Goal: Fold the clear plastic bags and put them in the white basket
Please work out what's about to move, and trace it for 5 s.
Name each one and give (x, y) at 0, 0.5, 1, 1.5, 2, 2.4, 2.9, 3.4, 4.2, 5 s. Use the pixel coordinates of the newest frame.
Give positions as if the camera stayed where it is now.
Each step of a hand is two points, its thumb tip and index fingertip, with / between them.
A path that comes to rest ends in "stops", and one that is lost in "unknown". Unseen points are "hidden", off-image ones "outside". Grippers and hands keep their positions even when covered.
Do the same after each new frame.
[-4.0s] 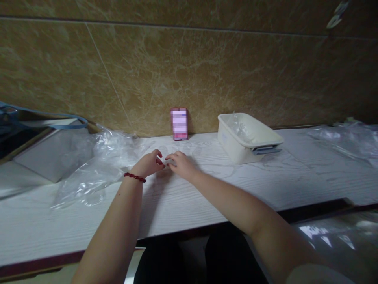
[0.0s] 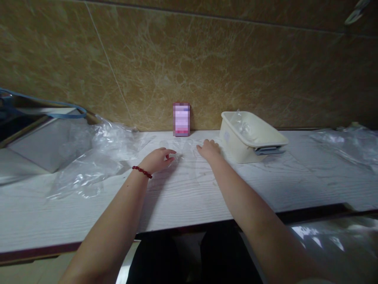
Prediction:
left hand: (174, 158)/(176, 153) (174, 155)/(176, 149) (180, 155)/(182, 145) (180, 154)/(181, 153) (177, 154)/(179, 154) (176, 154)/(179, 153) (180, 153)/(179, 154) stops
right hand: (198, 145)/(205, 144) (195, 143)/(194, 142) (186, 153)/(182, 145) (184, 154)/(181, 147) (194, 149)/(195, 148) (193, 155)/(191, 152) (192, 159)/(190, 153) (193, 154)/(193, 149) (195, 160)/(193, 156) (193, 158)/(191, 152)

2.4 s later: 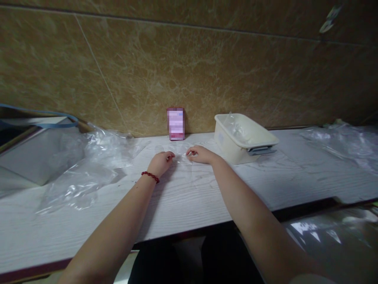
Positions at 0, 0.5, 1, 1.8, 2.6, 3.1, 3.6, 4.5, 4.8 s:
clear plastic bag: (179, 164) (179, 164) (179, 164) (178, 165) (179, 165) (178, 166) (176, 167) (178, 171) (178, 173)
left hand: (172, 158)/(175, 157) (176, 157)/(175, 158) (176, 159)/(174, 156) (175, 159)/(175, 157) (176, 159)/(173, 156) (181, 169)/(182, 161) (164, 158)/(167, 154) (166, 199)/(171, 192) (168, 191)/(169, 191)
right hand: (189, 158)/(186, 155) (188, 162)/(185, 156) (189, 158)/(189, 153) (191, 164)/(189, 159) (189, 161)/(186, 156) (190, 163)/(186, 156) (191, 159)/(188, 152) (203, 175)/(198, 169) (196, 193)/(191, 181)

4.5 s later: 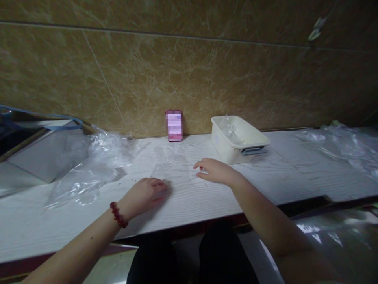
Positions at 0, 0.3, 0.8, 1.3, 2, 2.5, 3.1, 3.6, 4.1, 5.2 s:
clear plastic bag: (174, 170) (175, 172) (173, 182) (175, 192) (174, 173) (175, 170) stops
left hand: (163, 196)/(168, 190) (165, 189)/(166, 190) (163, 216)/(170, 211) (160, 214)/(163, 209) (161, 166)/(161, 168) (166, 162)/(164, 165) (162, 179)/(151, 168) (163, 177)/(154, 167) (163, 180)/(159, 175) (164, 179)/(156, 167)
right hand: (198, 174)/(194, 169) (191, 191)/(187, 180) (192, 194)/(190, 189) (194, 192)/(192, 192) (189, 172)/(190, 171) (188, 164)/(188, 159) stops

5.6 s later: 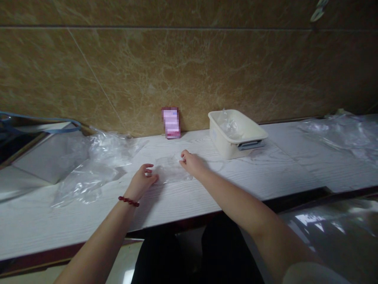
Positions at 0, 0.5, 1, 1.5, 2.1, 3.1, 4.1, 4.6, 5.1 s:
clear plastic bag: (170, 169) (172, 170) (178, 172) (179, 170) (180, 171) (177, 172) (173, 172) (168, 169) (176, 153)
left hand: (159, 174)/(153, 166) (159, 171)/(157, 164) (175, 178)/(175, 165) unknown
right hand: (181, 162)/(182, 157) (184, 167)/(184, 161) (186, 168)/(189, 160) (188, 176)/(190, 166) (190, 169)/(190, 164) (188, 181)/(184, 165) (184, 175)/(174, 171) (182, 174)/(178, 174) (189, 141)/(183, 146)

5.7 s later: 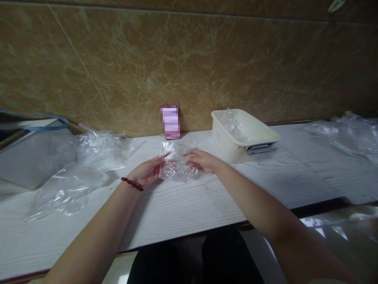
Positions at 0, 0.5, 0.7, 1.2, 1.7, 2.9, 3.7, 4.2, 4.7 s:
clear plastic bag: (177, 161) (179, 165) (179, 165) (177, 160) (181, 161) (185, 155) (235, 117) (234, 129) (234, 131)
left hand: (166, 161)/(170, 154) (162, 155)/(165, 160) (168, 162)/(167, 161) (168, 160)/(168, 155) (173, 162)/(173, 151) (176, 169)/(172, 145) (177, 168)/(173, 146) (178, 169)/(174, 147) (178, 168)/(176, 149)
right hand: (186, 159)/(184, 157) (191, 158)/(190, 157) (191, 156)/(188, 156) (186, 165)/(187, 144) (193, 147)/(191, 154) (201, 141)/(199, 145) (240, 104)/(238, 109) (227, 118)/(231, 119) (229, 120)/(229, 118)

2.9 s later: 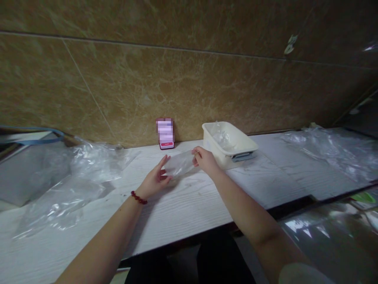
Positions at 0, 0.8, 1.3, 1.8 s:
clear plastic bag: (180, 164) (223, 129) (222, 139) (222, 140)
right hand: (193, 152)/(192, 155) (226, 118)/(225, 122) (216, 129)/(220, 130) (218, 131)/(218, 129)

